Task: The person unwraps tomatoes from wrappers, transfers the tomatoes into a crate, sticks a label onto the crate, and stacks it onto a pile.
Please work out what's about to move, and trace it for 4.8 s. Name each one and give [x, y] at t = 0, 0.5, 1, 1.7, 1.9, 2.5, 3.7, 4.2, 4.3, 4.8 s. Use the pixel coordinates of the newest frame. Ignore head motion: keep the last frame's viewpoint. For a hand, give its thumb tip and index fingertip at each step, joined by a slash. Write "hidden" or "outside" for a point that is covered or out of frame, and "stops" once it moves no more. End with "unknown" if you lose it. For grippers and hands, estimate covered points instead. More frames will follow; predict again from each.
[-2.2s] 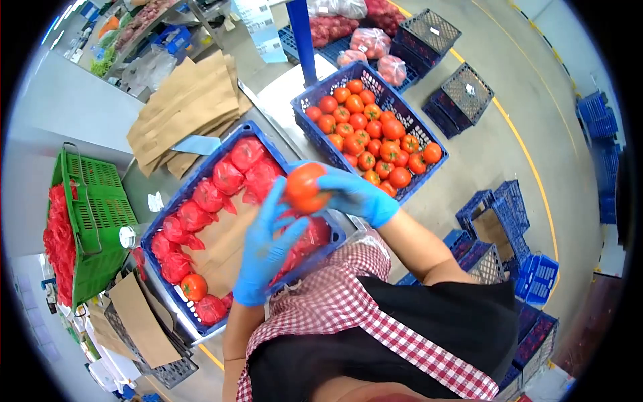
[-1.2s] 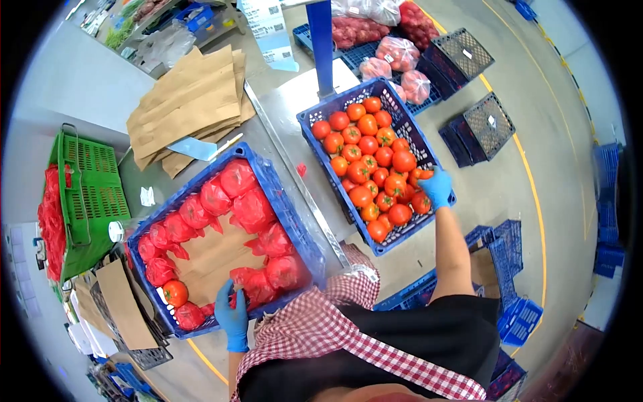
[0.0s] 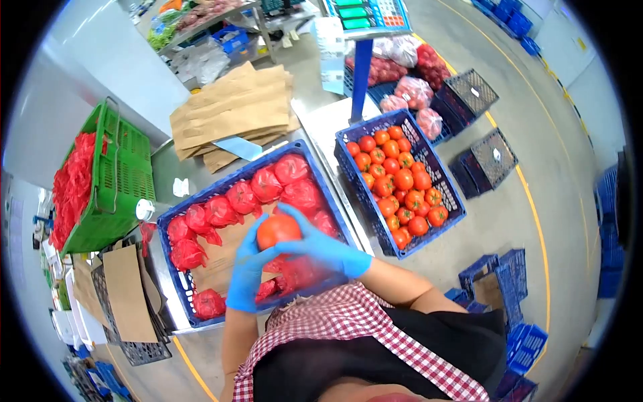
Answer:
red tomato: [278, 233] [405, 161] [402, 136] stops
red tomato: [220, 210] [220, 210] [223, 206] [262, 247] [293, 241] [388, 169] [264, 339] hidden hidden hidden
red plastic wrapper: [221, 211] [221, 211] [224, 207] [259, 247] [251, 243] [258, 267] [229, 274] stops
left hand: [272, 247]/[260, 218] [238, 229]/[211, 217] [236, 217]/[213, 192] [253, 243]/[256, 235] [236, 236]/[238, 227] [257, 269]/[258, 248] [234, 284]/[224, 270] [144, 313]/[137, 313] [138, 324]/[133, 334] [142, 326]/[144, 344]
right hand: [284, 241]/[280, 215] [408, 150]/[406, 154] [390, 184]/[386, 185] [281, 234]/[278, 219] [290, 209]/[272, 221] [395, 159]/[387, 162] outside outside [141, 395]/[143, 388] [187, 304]/[193, 310]

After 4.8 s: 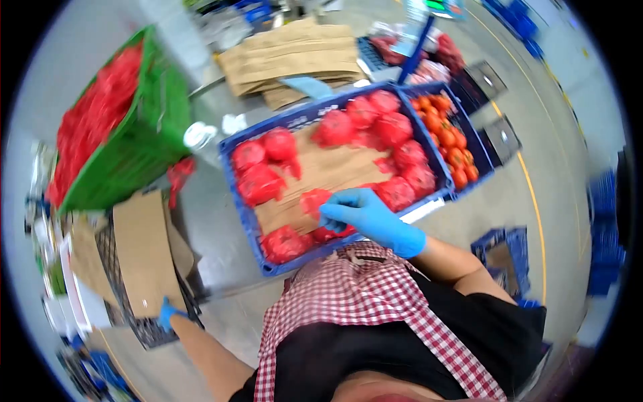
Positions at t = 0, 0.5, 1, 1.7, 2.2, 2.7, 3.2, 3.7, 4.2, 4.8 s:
brown cardboard sheet: [146, 254] [152, 251] [137, 250] [464, 124] [440, 137] stops
black lattice crate lid: [139, 281] [139, 281] [139, 281] [139, 281] [139, 281] [139, 281] [140, 278] [119, 302] [475, 112] [479, 138]
left hand: [163, 296]/[164, 321] [187, 247]/[189, 249] [176, 291]/[178, 276] [457, 185]/[445, 171] [382, 252]/[367, 247] [213, 338]/[212, 346] [165, 325]/[168, 319] [145, 369]/[134, 357] [520, 206]/[513, 190] [463, 134]/[454, 134]
right hand: [324, 208]/[323, 222] [385, 219]/[379, 229] [368, 210]/[359, 216] [492, 141]/[488, 137] [466, 139]/[465, 135] [487, 174]/[489, 170] [485, 215]/[487, 209] [473, 203]/[472, 198] [529, 157]/[514, 156] [506, 139]/[499, 145]

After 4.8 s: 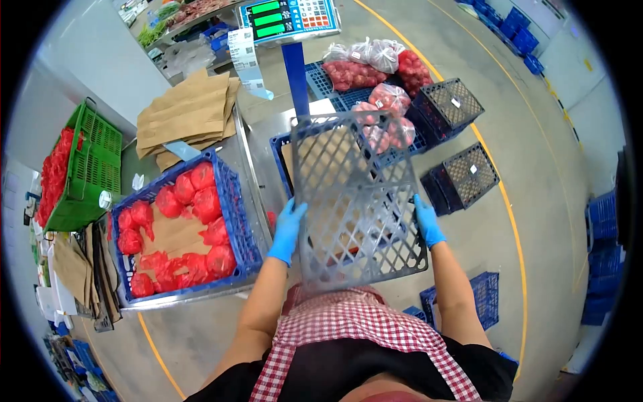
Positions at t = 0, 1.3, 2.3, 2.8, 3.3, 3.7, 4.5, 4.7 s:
black lattice crate lid: [357, 199] [337, 186] [337, 187] [338, 187] [336, 189] [340, 196] stops
left hand: [301, 204]/[302, 201] [288, 130]/[285, 135] [281, 171]/[283, 178] [295, 212]/[297, 220] [308, 250]/[309, 253] [322, 265]/[332, 268] [372, 287]/[368, 284] [439, 296]/[439, 284]
right hand: [416, 196]/[409, 202] [331, 121]/[335, 118] [376, 160]/[374, 165] [390, 189]/[386, 196] [403, 219]/[399, 229] [384, 248]/[377, 250] [444, 288]/[439, 296] [445, 306]/[429, 321]

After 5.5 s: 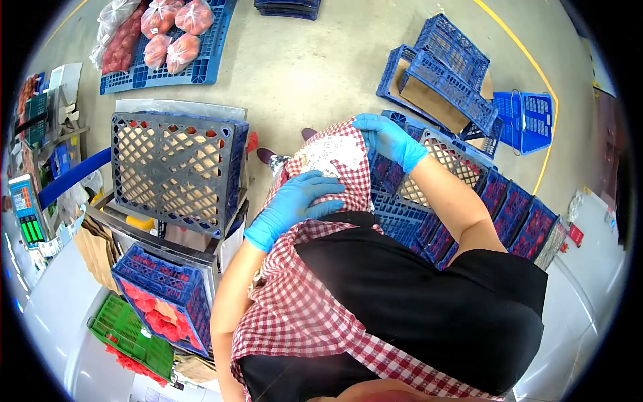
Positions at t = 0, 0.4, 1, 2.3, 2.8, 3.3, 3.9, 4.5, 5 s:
small white label: [348, 151] [348, 151] [348, 151] [360, 163] [355, 157] [337, 146] [321, 141] [340, 161] [336, 158]
left hand: [339, 208]/[341, 190] [346, 216]/[348, 190] [351, 223]/[355, 195] [353, 175]/[355, 161] [344, 171]/[349, 160] [325, 141]/[326, 140] [308, 137]/[312, 137] [339, 176]/[344, 168] [346, 167]/[334, 144]
right hand: [355, 122]/[349, 124] [353, 124]/[346, 126] [361, 162]/[354, 152] [368, 171]/[354, 157] [366, 172]/[355, 159] [366, 173]/[354, 158] [362, 144]/[358, 142] [350, 142]/[349, 151] [349, 142]/[346, 148]

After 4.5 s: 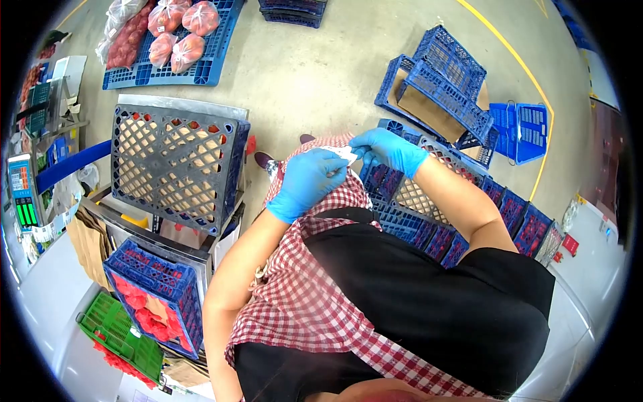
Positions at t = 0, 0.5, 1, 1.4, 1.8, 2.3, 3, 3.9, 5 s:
small white label: [344, 154] [338, 153] [344, 150] [342, 149] [341, 149] [333, 148] [275, 137] [213, 174] [187, 200]
left hand: [342, 170]/[346, 162] [349, 159]/[338, 137] [342, 144]/[339, 146] [335, 140]/[335, 144] [331, 138]/[333, 142] [314, 136]/[317, 138] [257, 133]/[262, 129] [191, 179]/[201, 170] [169, 194]/[174, 186]
right hand: [351, 140]/[350, 149] [351, 139]/[348, 146] [352, 140]/[350, 149] [355, 142]/[353, 150] [357, 145]/[354, 152] [354, 150]/[353, 156] [378, 142]/[378, 150] [223, 172]/[223, 171] [214, 190]/[194, 197]

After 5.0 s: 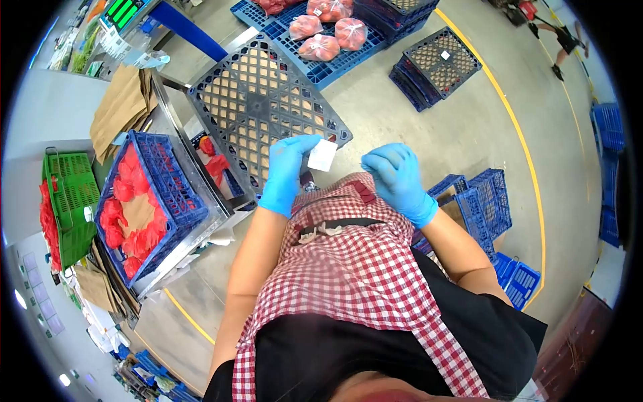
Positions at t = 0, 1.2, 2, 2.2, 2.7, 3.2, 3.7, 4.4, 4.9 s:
small white label: [321, 155] [255, 105] [247, 108] [248, 106] [249, 109] stops
left hand: [318, 138]/[322, 137] [274, 130]/[256, 118] [265, 130]/[249, 112] [263, 130]/[249, 113] [246, 113]/[242, 107] [241, 111]/[239, 106] [257, 125]/[255, 111] [255, 128]/[250, 115] [254, 135]/[249, 120]
right hand: [373, 168]/[365, 160] [402, 212]/[404, 211] [260, 124]/[255, 105] [261, 123]/[257, 107] [258, 104]/[258, 99] [263, 110]/[266, 109] [264, 106]/[271, 93] [267, 113]/[274, 96] [268, 115]/[276, 97]

